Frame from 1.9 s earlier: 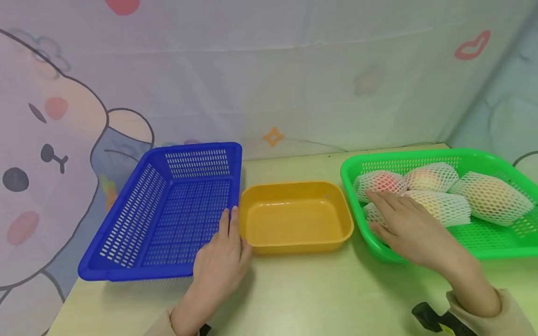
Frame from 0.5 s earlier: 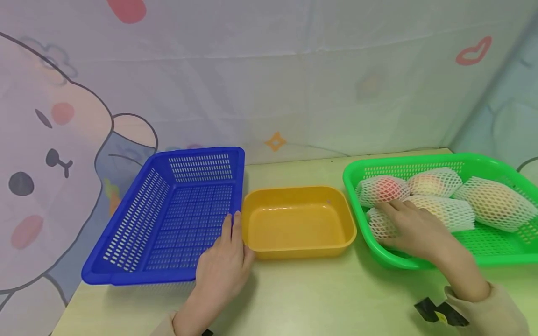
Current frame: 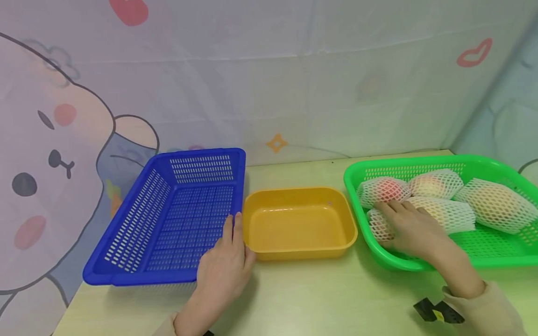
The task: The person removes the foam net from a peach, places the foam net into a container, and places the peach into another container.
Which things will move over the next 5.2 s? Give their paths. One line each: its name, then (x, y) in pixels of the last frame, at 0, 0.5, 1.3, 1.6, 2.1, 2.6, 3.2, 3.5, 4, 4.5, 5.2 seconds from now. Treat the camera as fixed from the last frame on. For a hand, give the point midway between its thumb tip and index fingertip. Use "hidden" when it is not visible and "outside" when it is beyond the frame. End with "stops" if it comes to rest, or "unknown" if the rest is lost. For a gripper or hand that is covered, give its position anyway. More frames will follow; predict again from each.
red-pink peach: (388, 230) (389, 230) (390, 229) (390, 229) (389, 227) (390, 226) (392, 225) (392, 223) (395, 220) (395, 216) (395, 209)
white foam net: (384, 226) (384, 227) (385, 227) (385, 226) (385, 225) (386, 224) (388, 223) (389, 221) (391, 218) (392, 214) (391, 209)
right hand: (366, 219) (368, 219) (368, 221) (369, 221) (370, 222) (372, 219) (377, 217) (379, 217) (380, 214) (380, 209) (378, 203)

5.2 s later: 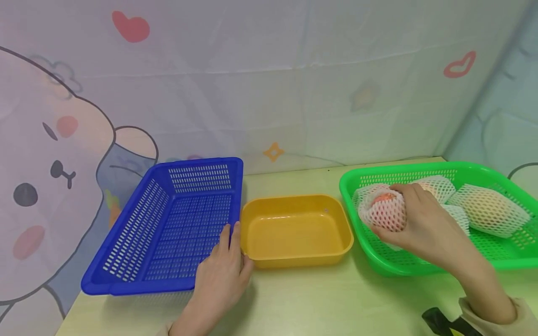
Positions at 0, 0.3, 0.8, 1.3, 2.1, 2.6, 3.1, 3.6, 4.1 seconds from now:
red-pink peach: (388, 213) (384, 212) (377, 212) (372, 212) (363, 214) (351, 219) (343, 221) (334, 222) (331, 221)
white foam net: (384, 214) (381, 213) (373, 215) (369, 215) (360, 218) (348, 223) (342, 225) (333, 225) (330, 225)
left hand: (242, 233) (244, 233) (245, 233) (247, 234) (248, 234) (249, 235) (259, 233) (280, 238) (285, 241)
right hand: (373, 208) (370, 205) (361, 205) (358, 202) (351, 206) (341, 211) (334, 209) (326, 212) (324, 211)

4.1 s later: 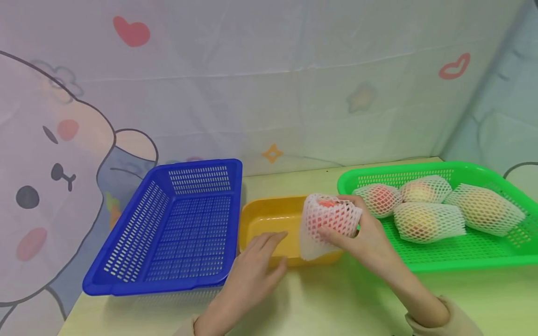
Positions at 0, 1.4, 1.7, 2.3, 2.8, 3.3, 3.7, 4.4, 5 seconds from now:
red-pink peach: (329, 221) (317, 230) (314, 232) (310, 235) (303, 239) (301, 239) (299, 240) (297, 242) (294, 241)
white foam net: (328, 225) (315, 234) (312, 236) (310, 239) (306, 242) stops
right hand: (322, 211) (314, 220) (312, 222) (309, 224) (305, 228) stops

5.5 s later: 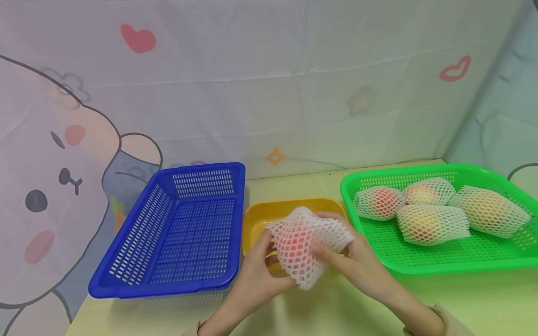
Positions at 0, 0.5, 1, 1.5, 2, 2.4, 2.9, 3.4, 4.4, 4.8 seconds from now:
red-pink peach: (297, 243) (297, 244) (297, 244) (298, 245) (297, 245) (295, 244) (289, 240) (282, 235) (254, 229) (245, 230)
white foam net: (307, 244) (308, 243) (313, 240) (316, 239) (318, 237) (320, 234) (329, 227) (334, 225) (331, 218) (318, 217)
left hand: (294, 247) (293, 247) (293, 248) (294, 248) (294, 245) (292, 241) (287, 237) (281, 232) (255, 226) (246, 226)
right hand: (309, 228) (311, 226) (317, 224) (321, 228) (324, 227) (326, 224) (337, 216) (339, 214) (338, 210) (324, 210)

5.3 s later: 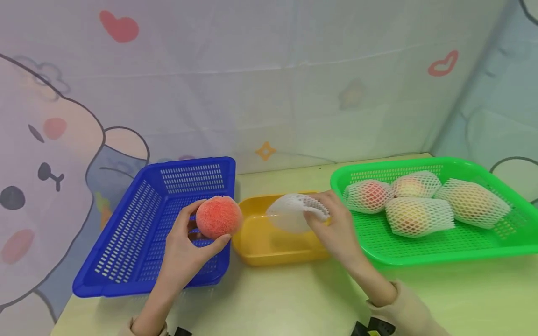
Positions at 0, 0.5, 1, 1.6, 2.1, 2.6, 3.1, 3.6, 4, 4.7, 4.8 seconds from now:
red-pink peach: (219, 218) (201, 220) (194, 225) (199, 238) (202, 246) (204, 247) stops
white foam net: (295, 212) (283, 211) (275, 214) (270, 215) (267, 217) (262, 220) (263, 226) (263, 231) stops
left hand: (219, 216) (205, 216) (200, 220) (203, 235) (205, 242) (205, 243) (205, 246) (205, 243) (207, 240) (204, 235) (205, 233)
right hand: (300, 205) (295, 209) (288, 215) (281, 220) (279, 221) (272, 220) (258, 232) (257, 235) (256, 235) (259, 230) (259, 230)

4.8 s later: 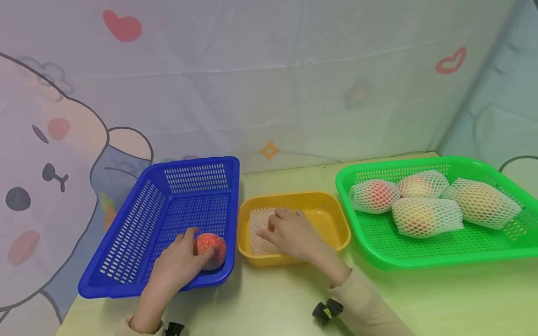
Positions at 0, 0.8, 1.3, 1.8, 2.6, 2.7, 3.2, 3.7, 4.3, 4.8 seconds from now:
red-pink peach: (209, 251) (209, 251) (195, 252) stops
left hand: (210, 234) (213, 227) (221, 226) (232, 229) (234, 233) (235, 233) (238, 233) (241, 235) stops
right hand: (264, 230) (268, 219) (275, 215) (290, 213) (321, 213) (327, 213) (354, 216) (369, 221) (388, 215) (390, 213)

